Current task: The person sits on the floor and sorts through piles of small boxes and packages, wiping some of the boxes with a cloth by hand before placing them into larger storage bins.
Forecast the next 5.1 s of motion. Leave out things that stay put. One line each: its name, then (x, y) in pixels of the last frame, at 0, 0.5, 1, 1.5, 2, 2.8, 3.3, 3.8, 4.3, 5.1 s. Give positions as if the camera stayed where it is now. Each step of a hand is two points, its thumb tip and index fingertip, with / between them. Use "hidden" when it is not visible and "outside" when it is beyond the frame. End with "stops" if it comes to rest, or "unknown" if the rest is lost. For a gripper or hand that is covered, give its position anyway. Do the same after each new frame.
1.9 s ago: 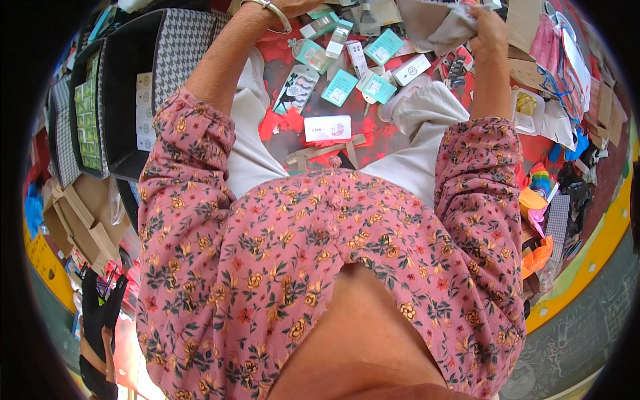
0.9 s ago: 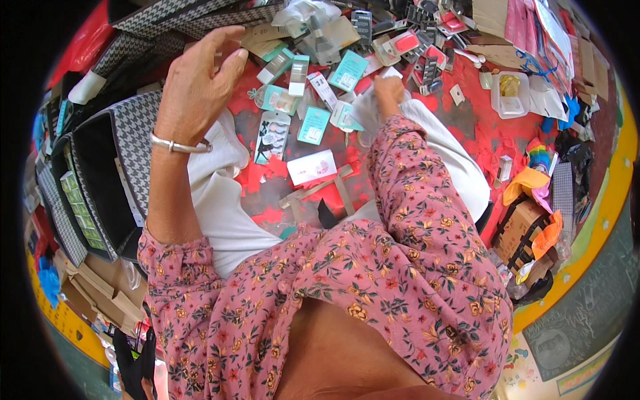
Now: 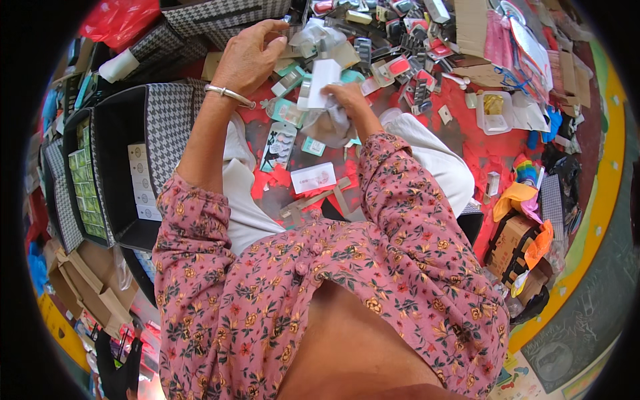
gray cloth: (327, 124) (342, 99) (313, 43) (402, 15) (380, 31) (332, 101) (395, 36) (378, 27) (359, 14) (364, 33)
white box with yin-yang emblem: (324, 84) (269, 40) (330, 32) (337, 54) (367, 62) (355, 41) (253, 50) (266, 74) (274, 56) (276, 53)
left hand: (281, 40)/(282, 26) (282, 22)/(309, 29) (290, 29)/(325, 31) (283, 36)/(311, 42) (283, 35)/(316, 43) (250, 20)/(287, 16) (257, 23)/(299, 20) (294, 30)/(314, 45) (288, 30)/(320, 29) (307, 40)/(300, 29)
right hand: (323, 91)/(330, 96) (306, 50)/(312, 52) (298, 52)/(304, 34) outside (388, 4)/(395, 6) (299, 53)/(289, 52) outside outside (340, 4)/(342, 4) outside

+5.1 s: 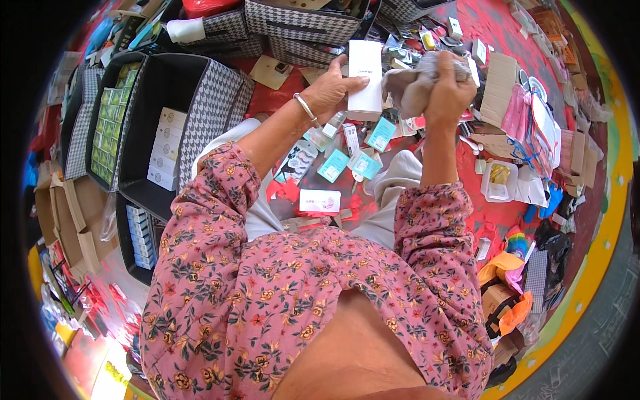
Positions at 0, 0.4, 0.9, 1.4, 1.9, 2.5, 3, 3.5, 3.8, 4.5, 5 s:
gray cloth: (415, 85) (424, 80) (401, 88) (377, 70) (402, 74) (411, 97) (415, 65) (415, 123) (421, 120) (419, 121) (383, 118)
white box with yin-yang emblem: (365, 79) (374, 103) (364, 83) (354, 81) (367, 99) (365, 85) (378, 101) (370, 105) (377, 105) (363, 93) (371, 53)
left hand: (367, 75)/(361, 63) (376, 107)/(377, 89) (357, 56)/(384, 68) (350, 57)/(373, 66) (358, 76)/(379, 87) (364, 71)/(365, 66) (373, 132)/(380, 95) (360, 85)/(372, 87) (360, 81)/(386, 104) (344, 76)/(369, 97) (330, 48)/(350, 64)
right hand: (435, 52)/(433, 55) (432, 59)/(436, 58) (429, 56)/(414, 56) (373, 58)/(376, 50) (405, 60)/(402, 45) (431, 57)/(429, 59) (409, 64)/(413, 58) (403, 113)/(395, 77) (414, 107)/(406, 71) (416, 95)/(414, 57) (405, 67)/(394, 70)

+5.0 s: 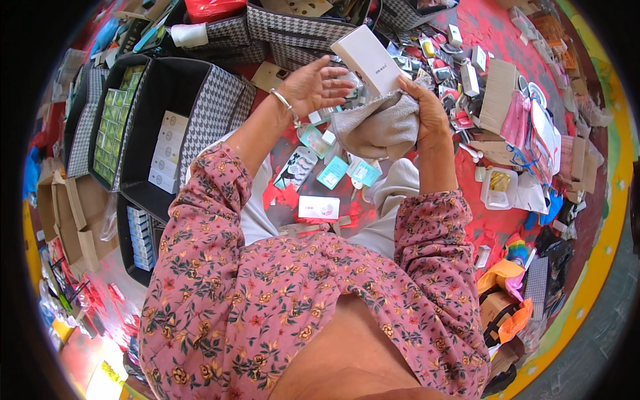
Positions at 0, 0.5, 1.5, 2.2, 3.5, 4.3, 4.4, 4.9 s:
gray cloth: (380, 126) (386, 123) (369, 135) (371, 116) (387, 117) (381, 124) (381, 123) (423, 121)
white box with yin-yang emblem: (369, 62) (353, 75) (353, 69) (347, 52) (183, 95) (180, 102) (180, 101) (178, 106)
left hand: (329, 56)/(348, 72) (365, 78)/(363, 75) (333, 57)/(361, 60) (325, 51)/(359, 58) (179, 95)/(176, 102) (206, 107)/(208, 95) (204, 107)/(206, 94) (182, 79)/(169, 59)
right hand: (401, 76)/(392, 79) (402, 69)/(401, 77) (364, 77)/(355, 77) (404, 60)/(393, 65) (410, 75)/(413, 83) (404, 81)/(407, 88) (404, 81)/(407, 88) (456, 84)/(457, 93)

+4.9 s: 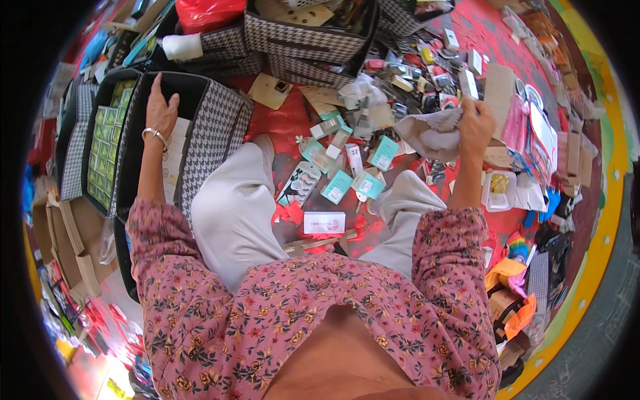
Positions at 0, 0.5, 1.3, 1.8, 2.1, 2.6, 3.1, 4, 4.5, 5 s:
gray cloth: (432, 134) (412, 145) (369, 119) (379, 115) (419, 144) (430, 123) hidden hidden hidden (411, 120)
teal box with white label: (383, 152) (383, 152) (383, 152) (383, 152) (383, 152) (383, 152) (383, 152) (383, 152) (381, 136) (412, 106)
white plastic wrapper: (360, 92) (360, 92) (360, 92) (360, 92) (360, 92) (360, 92) (360, 92) (359, 117) (380, 117) (402, 117)
left hand: (179, 94)/(164, 72) (353, 173)/(363, 152) (368, 105)/(371, 99) (364, 109)/(351, 92) (388, 126)/(391, 126) (379, 159)/(376, 156) (368, 193)/(367, 185) (366, 197)/(366, 186) (356, 202)/(359, 188) (354, 209)/(356, 195)
right hand: (464, 96)/(465, 105) (419, 109)/(422, 99) (382, 88)/(376, 80) (380, 122)/(378, 117) (421, 122)/(422, 132) (422, 104)/(419, 96) (388, 76)/(382, 67) (358, 110)/(353, 92) (385, 146)/(375, 134) (410, 108)/(413, 95)

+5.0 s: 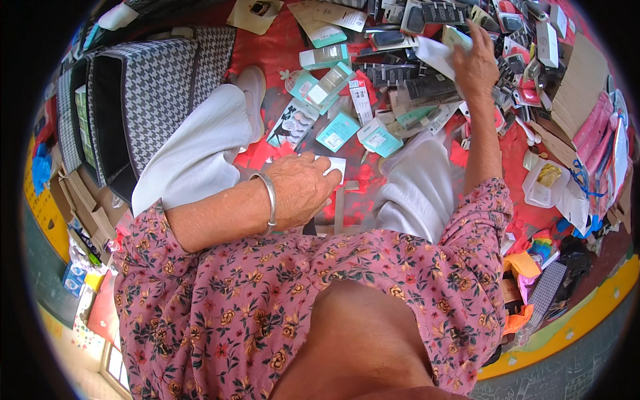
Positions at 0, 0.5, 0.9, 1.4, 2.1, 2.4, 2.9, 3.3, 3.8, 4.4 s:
gray cloth: (450, 62) (386, 95) (370, 101) (372, 74) (522, 91) (526, 75) (523, 67) (524, 99) (517, 163) (450, 161)
white box with yin-yang emblem: (547, 44) (547, 44) (547, 44) (547, 44) (547, 44) (547, 44) (534, 31) (488, 36) (515, 103) (319, 148)
teal box with white label: (457, 40) (468, 53) (468, 53) (468, 53) (468, 53) (468, 53) (468, 53) (468, 53) hidden hidden
left hand: (319, 201)/(328, 177) (309, 207)/(321, 180) (298, 197)/(318, 171) (300, 179)/(314, 154) (302, 171)/(315, 147) (304, 165)/(316, 141) (297, 146)/(309, 122) (299, 146)/(315, 123) (331, 139)/(349, 94) (319, 102)/(355, 99)
right hand: (451, 44)/(459, 26) (344, 94)/(342, 89) (371, 80)/(367, 75) (330, 74)/(331, 70) (537, 78)/(543, 81) (543, 62)/(558, 69) (525, 49)/(534, 54) (476, 61)/(490, 59) (516, 133)/(523, 115) (464, 112)/(475, 66)

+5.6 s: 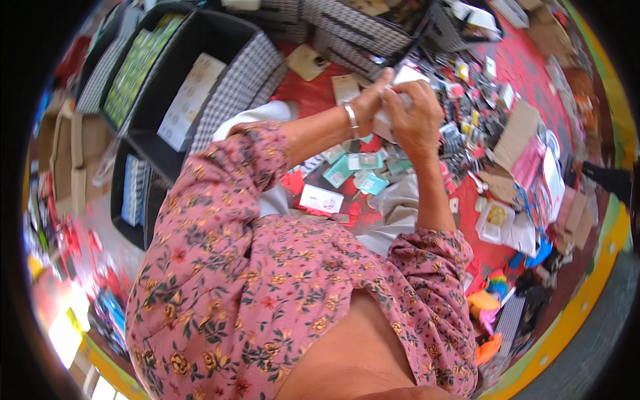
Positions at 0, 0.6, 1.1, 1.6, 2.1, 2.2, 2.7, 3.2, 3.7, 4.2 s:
gray cloth: (400, 102) (412, 101) (413, 123) (442, 107) (467, 111) (464, 108) (445, 114) (404, 129) (389, 149) (435, 112)
white box with yin-yang emblem: (402, 92) (398, 111) (398, 97) (396, 95) (414, 111) (415, 111) (395, 95) (373, 77) (390, 97) (389, 78)
left hand: (389, 72)/(408, 97) (397, 90)/(416, 109) (385, 72)/(407, 95) (391, 77)/(411, 90) (411, 114)/(420, 108) (406, 138)/(420, 106) (398, 90)/(404, 90) (362, 41)/(386, 52) (399, 53)/(412, 66) (381, 53)/(408, 71)
right hand: (386, 93)/(394, 93) (415, 93)/(424, 96) (434, 86)/(419, 86) (453, 90)/(454, 89) (491, 95)/(485, 96) (488, 89)/(480, 87) (467, 93)/(466, 97) (401, 94)/(400, 98) (388, 97)/(379, 91) (444, 87)/(448, 87)

